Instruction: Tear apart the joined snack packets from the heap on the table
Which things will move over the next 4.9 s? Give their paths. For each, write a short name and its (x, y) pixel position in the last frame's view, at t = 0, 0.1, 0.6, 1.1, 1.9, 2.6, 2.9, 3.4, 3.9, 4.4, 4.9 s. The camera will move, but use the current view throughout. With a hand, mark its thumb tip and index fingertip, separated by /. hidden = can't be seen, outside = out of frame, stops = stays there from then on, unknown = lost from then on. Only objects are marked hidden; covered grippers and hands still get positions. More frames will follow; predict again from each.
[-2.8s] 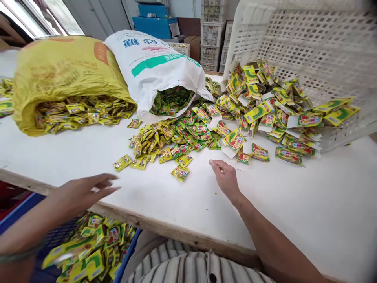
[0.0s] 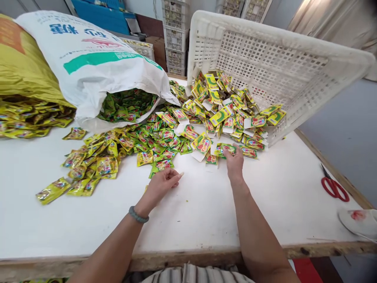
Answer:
yellow-green snack carton: hidden hidden (179, 171) (177, 183) (177, 187) (175, 178) (174, 182) (173, 183) (174, 187) (174, 186) (166, 187)
small green snack packet: (226, 149) (226, 152) (190, 175) (196, 166) (188, 167) hidden hidden hidden hidden hidden hidden
left hand: (186, 174)/(179, 178) (186, 174)/(180, 178) (182, 169)/(179, 169) (184, 173)/(182, 178) (188, 179)/(186, 172) (180, 169)/(172, 160) (179, 169)/(176, 164) (178, 169)/(174, 165) (180, 172)/(171, 165) (180, 171)/(173, 166) (172, 172)/(165, 164)
right hand: (225, 147)/(227, 144) (225, 148)/(227, 146) (185, 176)/(184, 172) (194, 165)/(195, 160) (185, 168)/(189, 172) (183, 169)/(181, 167) (180, 174)/(181, 158) (179, 176)/(178, 166) (180, 173)/(179, 173) (184, 173)/(180, 171) (180, 174)/(175, 175)

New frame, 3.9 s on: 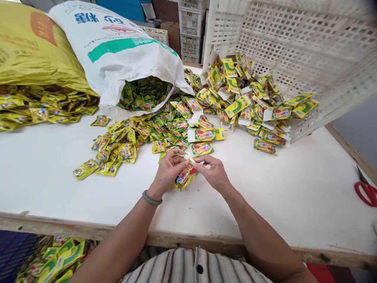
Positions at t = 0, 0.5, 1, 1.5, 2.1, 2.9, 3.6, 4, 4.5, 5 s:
small yellow snack packet: hidden hidden hidden (164, 183) (170, 169) (191, 163) (190, 164) (190, 165) (196, 162) (222, 150)
small green snack packet: hidden hidden hidden hidden (190, 151) (205, 162) (201, 162) (200, 164) (205, 162) (229, 150)
left hand: (193, 162)/(184, 155) (193, 160)/(186, 155) (185, 161)/(179, 153) (116, 196)/(105, 197) (174, 169)/(169, 166) (197, 164)/(193, 158) (194, 162)/(188, 161) (196, 163)/(186, 161) (200, 163)/(192, 162) (189, 161)/(194, 161)
right hand: (192, 163)/(192, 163) (197, 163)/(193, 161) (193, 164)/(188, 165) (182, 154)/(173, 146) (193, 150)/(193, 151) (199, 161)/(203, 157) (196, 160)/(205, 162) (195, 163)/(201, 166) (199, 162)/(201, 163) (223, 147)/(223, 149)

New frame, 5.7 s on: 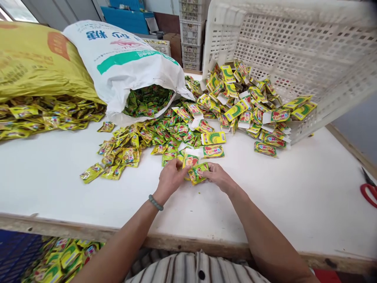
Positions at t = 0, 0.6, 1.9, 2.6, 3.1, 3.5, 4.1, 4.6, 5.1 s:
yellow-green snack carton: (190, 162) (188, 171) (186, 179) (186, 171) (186, 176) (185, 181) (184, 180) (180, 180) (144, 200)
small yellow snack packet: (196, 175) (203, 165) hidden hidden hidden hidden hidden hidden hidden
small green snack packet: (202, 170) (210, 161) (197, 163) hidden hidden hidden hidden hidden hidden
left hand: (189, 164)/(181, 168) (191, 166)/(187, 162) (194, 171)/(190, 164) (191, 163)/(184, 155) (191, 166)/(185, 159) (192, 169)/(185, 163) (190, 167)/(187, 162) (186, 164)/(182, 160) (161, 187)/(160, 181)
right hand: (195, 172)/(196, 170) (206, 162)/(207, 161) (198, 165)/(201, 169) (196, 164)/(197, 159) (193, 167)/(193, 159) (191, 168)/(193, 170) (195, 170)/(192, 170) (192, 172)/(186, 167) (190, 169)/(189, 157)

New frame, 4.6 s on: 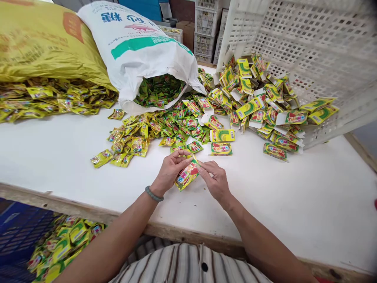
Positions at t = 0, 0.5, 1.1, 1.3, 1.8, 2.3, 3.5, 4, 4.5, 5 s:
yellow-green snack carton: (187, 175) (150, 190) (115, 193) stops
yellow-green snack carton: (221, 149) (221, 149) (183, 162) (169, 164) (169, 174) (169, 180) (174, 186) (176, 187) (175, 185) (180, 175)
small green snack packet: (195, 147) (195, 147) (195, 147) (193, 145) (191, 157) (184, 168) hidden hidden hidden hidden
small yellow snack packet: hidden hidden hidden hidden hidden hidden (195, 172) (194, 174) (188, 171) (195, 155)
left hand: (195, 160)/(190, 154) (168, 180)/(167, 173) (188, 160)/(184, 166) (171, 156)/(167, 154) (174, 162)/(173, 162) (176, 169)/(176, 167) (184, 174)/(184, 172) (188, 178)/(188, 172) (187, 177)/(186, 171) (189, 167)/(188, 162)
right hand: (200, 168)/(194, 162) (197, 164)/(197, 152) (184, 172)/(188, 160) (196, 154)/(189, 144) (191, 154)/(192, 155) (179, 162)/(185, 162) (199, 169)/(195, 169) (195, 169)/(194, 170) (189, 170)/(190, 169) (195, 162)/(193, 162)

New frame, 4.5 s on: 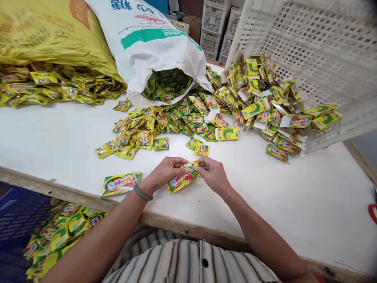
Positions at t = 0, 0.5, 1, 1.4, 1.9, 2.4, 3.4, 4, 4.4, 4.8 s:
yellow-green snack carton: (182, 179) (187, 170) (194, 166) (192, 169) (193, 174) (194, 174) (120, 179) (113, 178) stops
yellow-green snack carton: (227, 134) (227, 134) (227, 134) (227, 134) (227, 134) (227, 134) (228, 142) (175, 161) (175, 161) (181, 163)
small yellow snack packet: (194, 167) (202, 152) hidden hidden hidden hidden hidden hidden hidden hidden
left hand: (194, 172)/(192, 167) (197, 162)/(195, 158) (200, 156)/(195, 147) (200, 159)/(191, 150) (202, 163)/(195, 156) (201, 162)/(196, 157) (133, 164)/(129, 158) (183, 151)/(179, 152) (184, 154)/(177, 151) (190, 159)/(179, 144)
right hand: (195, 166)/(196, 165) (202, 158)/(199, 159) (203, 161)/(199, 158) (204, 162)/(201, 155) (201, 164)/(200, 162) (206, 166)/(201, 164) (230, 145)/(228, 137) (200, 147)/(202, 141) (199, 141)/(202, 142) (207, 151)/(212, 152)

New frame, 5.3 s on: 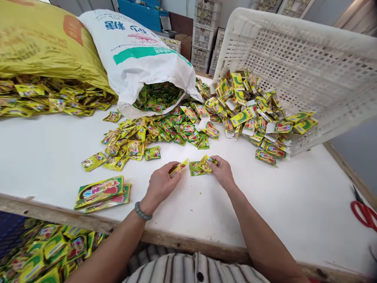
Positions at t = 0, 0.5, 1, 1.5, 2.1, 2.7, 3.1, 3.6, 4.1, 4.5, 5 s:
yellow-green snack carton: (179, 168) (184, 178) (182, 174) (185, 177) (186, 179) (182, 177) (180, 172) (185, 175) (189, 176) (193, 180) (185, 180)
small yellow snack packet: (206, 164) (199, 165) (191, 164) hidden hidden hidden hidden hidden hidden hidden hidden
small green snack packet: (196, 168) (199, 168) (201, 168) (206, 161) (198, 166) hidden hidden hidden hidden hidden hidden
left hand: (181, 171)/(181, 165) (187, 171)/(185, 169) (184, 168)/(181, 168) (187, 171)/(183, 171) (190, 173)/(188, 169) (189, 173)/(187, 167) (187, 167)/(182, 162) (189, 171)/(186, 159) (193, 176)/(187, 160) (197, 181)/(193, 166) (189, 172)/(182, 164)
right hand: (208, 161)/(208, 161) (197, 166)/(202, 168) (198, 162)/(200, 158) (203, 161)/(206, 157) (194, 169)/(196, 169) (191, 167)/(189, 171) (194, 164)/(190, 163) (193, 167)/(196, 158) (195, 168)/(195, 166) (200, 163)/(200, 172) (195, 168)/(191, 172)

